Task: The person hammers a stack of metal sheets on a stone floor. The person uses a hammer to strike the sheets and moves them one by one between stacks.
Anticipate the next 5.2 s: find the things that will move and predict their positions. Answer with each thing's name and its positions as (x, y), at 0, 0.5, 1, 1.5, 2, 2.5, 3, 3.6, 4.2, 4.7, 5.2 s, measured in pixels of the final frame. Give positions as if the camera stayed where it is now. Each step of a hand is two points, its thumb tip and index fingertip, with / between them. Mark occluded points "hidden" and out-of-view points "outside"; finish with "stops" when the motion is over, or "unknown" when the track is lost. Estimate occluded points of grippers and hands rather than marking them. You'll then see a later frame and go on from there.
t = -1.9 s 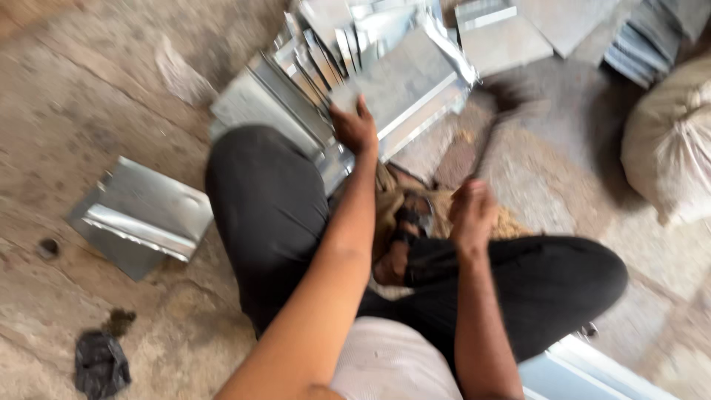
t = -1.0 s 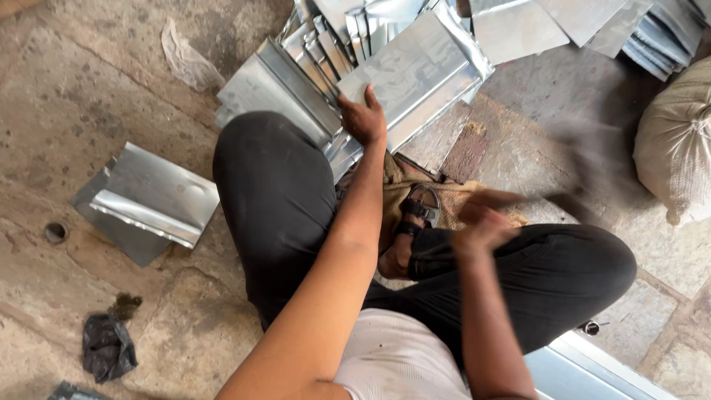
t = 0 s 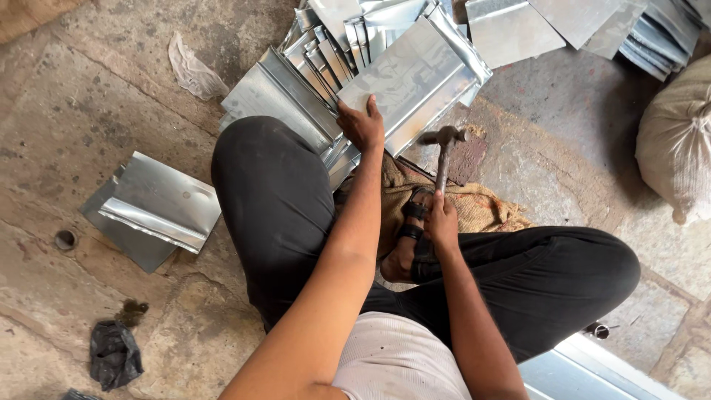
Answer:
ball-peen hammer: (444, 161) (466, 156) (439, 158) (578, 233) (610, 265) (445, 173) (434, 162) (502, 162) (552, 182) (502, 180) (519, 162)
ridged galvanized metal sheet: (413, 84) (411, 88) (410, 75) (409, 79) (410, 76) (413, 75) (404, 88) (431, 78) (430, 112) (424, 129) (440, 113)
left hand: (374, 96)/(335, 101) (393, 125)/(353, 117) (392, 115)/(362, 112) (393, 118)/(364, 111) (393, 115)/(357, 114) (394, 118)/(362, 111) (392, 121)/(356, 113) (415, 118)/(429, 107) (395, 141)/(381, 122) (387, 124)/(374, 97) (417, 144)/(431, 110)
right hand: (440, 193)/(430, 208) (451, 198)/(438, 213) (444, 192)/(437, 199) (483, 205)/(468, 201) (511, 241)/(484, 231) (428, 210)/(420, 220) (433, 187)/(428, 204) (483, 187)/(464, 193) (513, 198)/(492, 205) (470, 199)/(457, 209) (485, 183)/(479, 200)

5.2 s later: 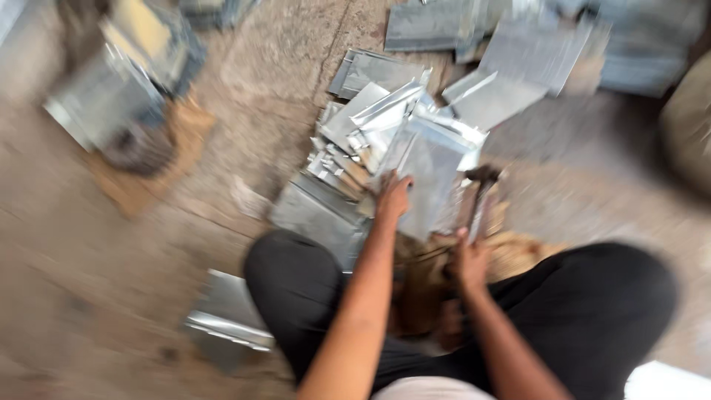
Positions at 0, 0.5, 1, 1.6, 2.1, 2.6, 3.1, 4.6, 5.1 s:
ball-peen hammer: (479, 203) (478, 221) (442, 227) (415, 229) (483, 272) (483, 272) (483, 272) (442, 223) (444, 220)
ridged galvanized metal sheet: (420, 178) (418, 187) (413, 181) (436, 198) (436, 198) (436, 198) (436, 198) (384, 188) (393, 185)
left hand: (402, 203)/(411, 175) (453, 234)/(440, 190) (420, 162)/(416, 148) (303, 126)/(277, 100) (209, 57)/(162, 16) (208, 14)/outside (263, 62)/(218, 25) (340, 190)/(334, 203) (359, 157)/(355, 136)
right hand: (459, 229)/(457, 246) (453, 243)/(447, 256) (419, 245)/(420, 256) (395, 253)/(410, 244) outside (576, 196)/(610, 160) (664, 241)/outside (429, 235)/(434, 232) (431, 229)/(438, 223)

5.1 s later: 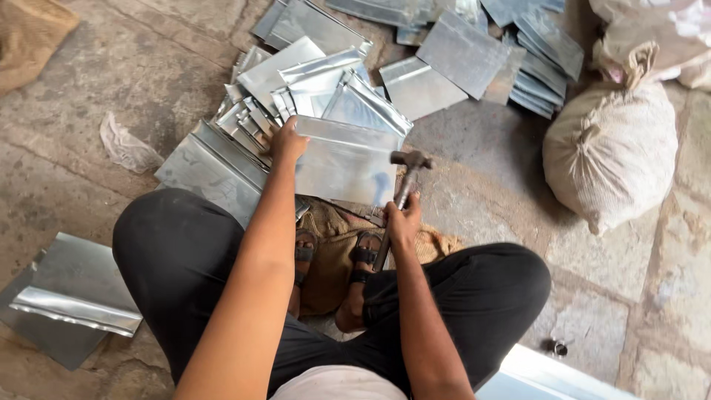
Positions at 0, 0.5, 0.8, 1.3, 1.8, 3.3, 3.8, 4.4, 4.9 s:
ball-peen hammer: (402, 193) (398, 198) (410, 199) (404, 192) (373, 195) (345, 190) (362, 200) (361, 197) (568, 301)
ridged galvanized metal sheet: (347, 162) (355, 187) (353, 180) (338, 162) (337, 155) (333, 133) stops
left hand: (309, 135)/(301, 112) (356, 144)/(366, 121) (333, 192)/(323, 188) (312, 183)/(294, 193) (308, 156)/(290, 174) (322, 131)/(294, 134) (323, 136)/(299, 148) stops
right hand: (390, 204)/(397, 197) (385, 215)/(397, 204) (402, 211)/(413, 202) (391, 207)/(398, 198) (362, 209)/(375, 202) (360, 211)/(355, 233) (370, 223)/(367, 241) (368, 221)/(362, 235) (492, 273)/(454, 235)

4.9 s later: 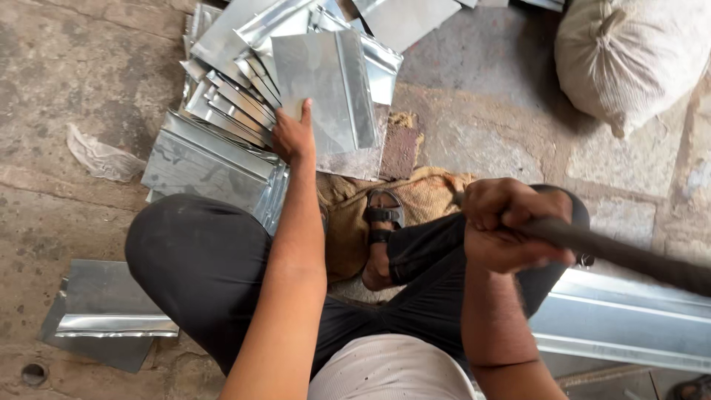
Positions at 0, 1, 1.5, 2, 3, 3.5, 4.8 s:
ball-peen hammer: (633, 258) (378, 145) (390, 156) (505, 180) (423, 147) (420, 139) (411, 143)
ridged galvanized metal sheet: (323, 93) (326, 102) (329, 96) (335, 97) (331, 89) (341, 105) (338, 132)
left hand: (309, 102)/(289, 119) (309, 108)/(289, 123) (310, 105)/(290, 120) (316, 104)/(298, 119) (308, 97)/(288, 109) (316, 108)/(293, 111) (328, 162)/(305, 175)
right hand: (538, 235)/(488, 197) (387, 177)/(380, 187) (388, 190)/(388, 202) (420, 189)/(409, 191) (412, 186)/(405, 201) (424, 174)/(416, 191) (411, 176)/(406, 195)

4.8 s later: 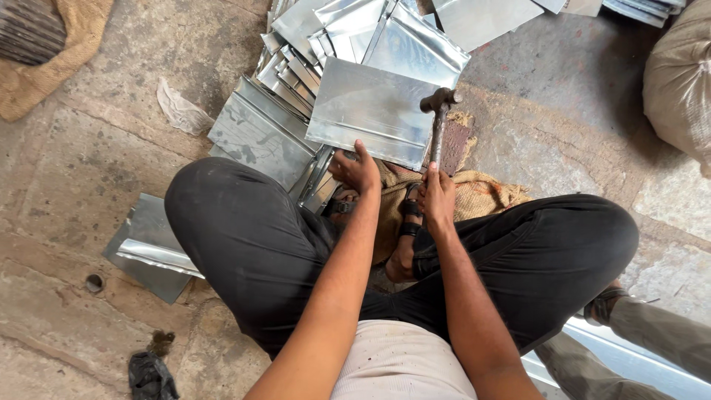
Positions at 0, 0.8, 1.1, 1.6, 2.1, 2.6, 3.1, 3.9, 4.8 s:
ball-peen hammer: (439, 131) (421, 134) (407, 134) (408, 130) (558, 173) (542, 124) (491, 88) (473, 165) (415, 133)
ridged galvanized metal sheet: (372, 113) (387, 73) (387, 73) (383, 71) (384, 71) (385, 70) (385, 73) stops
left hand: (358, 141)/(335, 151) (351, 72)/(338, 64) (354, 69)/(344, 62) (355, 69)/(340, 61) (354, 69)/(338, 60) (356, 68)/(340, 58) (355, 70)/(342, 64) (355, 71)/(341, 65) (351, 69)/(336, 61)
right hand: (434, 164)/(426, 182) (415, 170)/(410, 187) (414, 173)/(411, 189) (410, 167)/(405, 172) (448, 160)/(434, 157) (482, 157)/(463, 158) (445, 154)/(434, 178) (418, 173)/(415, 180) (417, 173)/(412, 187)

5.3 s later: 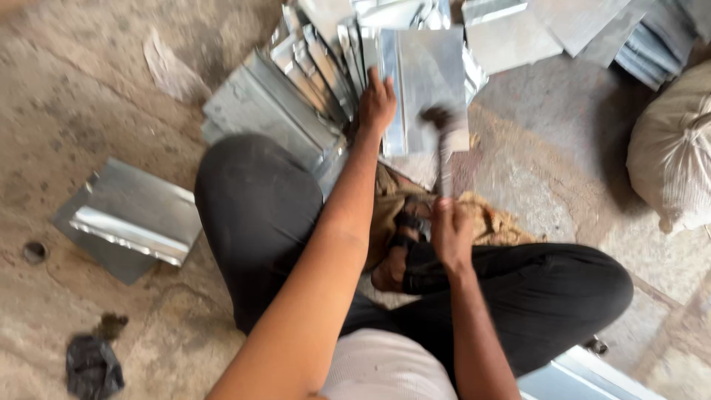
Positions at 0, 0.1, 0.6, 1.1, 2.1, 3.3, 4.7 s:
ball-peen hammer: (444, 153) (503, 149) (468, 141) (465, 150) (539, 208) (517, 179) (466, 160)
ridged galvanized metal sheet: (420, 91) (421, 86) (418, 86) (418, 84) (449, 107) (411, 129) (389, 124)
left hand: (388, 76)/(374, 65) (389, 78)/(375, 66) (387, 76)/(375, 66) (390, 79)/(376, 67) (426, 134)/(465, 124) (413, 140)/(421, 109) (408, 135)/(405, 103)
right hand: (445, 195)/(436, 214) (472, 206)/(452, 218) (456, 193)/(444, 209) (454, 202)/(441, 218) (527, 218)/(504, 223) (490, 213)/(471, 225) (461, 197)/(447, 217)

